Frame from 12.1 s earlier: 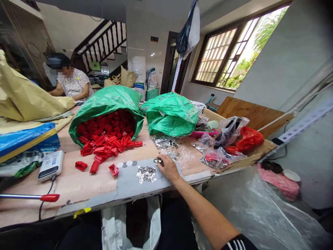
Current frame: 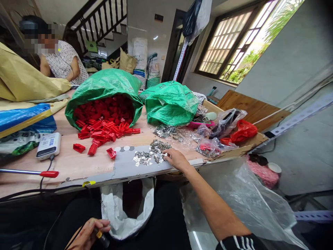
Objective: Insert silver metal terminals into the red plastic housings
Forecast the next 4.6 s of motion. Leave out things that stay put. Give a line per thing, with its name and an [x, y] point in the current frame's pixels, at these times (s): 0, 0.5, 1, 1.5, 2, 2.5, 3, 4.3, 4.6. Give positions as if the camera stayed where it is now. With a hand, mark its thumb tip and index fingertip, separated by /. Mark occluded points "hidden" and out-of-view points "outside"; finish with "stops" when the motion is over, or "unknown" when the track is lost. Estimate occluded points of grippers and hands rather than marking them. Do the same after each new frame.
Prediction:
right hand: [165, 157]/[163, 154] [158, 155]/[157, 155] [157, 155]/[155, 155] [158, 155]/[157, 156] [159, 154]/[158, 155] [161, 153]/[158, 153] [160, 153]/[158, 152] [160, 151]/[157, 151] [160, 149]/[160, 149]

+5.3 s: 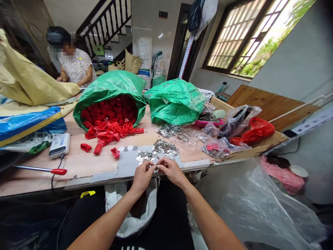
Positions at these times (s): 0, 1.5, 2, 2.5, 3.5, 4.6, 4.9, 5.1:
small bunch of silver metal terminals: [156, 167] [159, 160] [160, 160] [159, 159] [163, 159] stops
left hand: [156, 165]/[155, 168] [155, 159]/[157, 157] [155, 159]/[157, 156] [156, 159]/[158, 154] [156, 159]/[157, 159] stops
right hand: [157, 166]/[157, 166] [162, 159]/[163, 159] [165, 158]/[163, 159] [162, 158]/[160, 158] [168, 153]/[165, 153] [173, 159]/[171, 158] [175, 161]/[172, 161] [176, 161]/[173, 160]

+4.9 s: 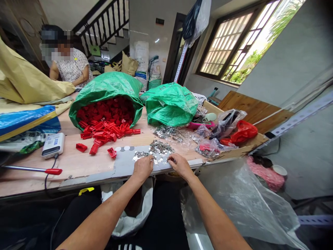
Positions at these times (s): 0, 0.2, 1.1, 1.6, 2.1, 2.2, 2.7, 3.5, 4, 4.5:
left hand: [152, 161]/[153, 159] [152, 161]/[153, 159] [152, 160]/[153, 160] [152, 160]/[152, 160] [152, 160]/[152, 160] [152, 160]/[153, 160] [152, 160]/[153, 160] [153, 159]/[152, 160] [167, 166]/[169, 166] [166, 183]/[167, 173]
right hand: [170, 161]/[167, 160] [171, 161]/[168, 160] [175, 156]/[172, 154] [172, 155]/[171, 156] [171, 154]/[168, 154] [171, 154]/[168, 153] [171, 155]/[168, 154] [170, 159]/[167, 158] [159, 180]/[158, 173] unknown

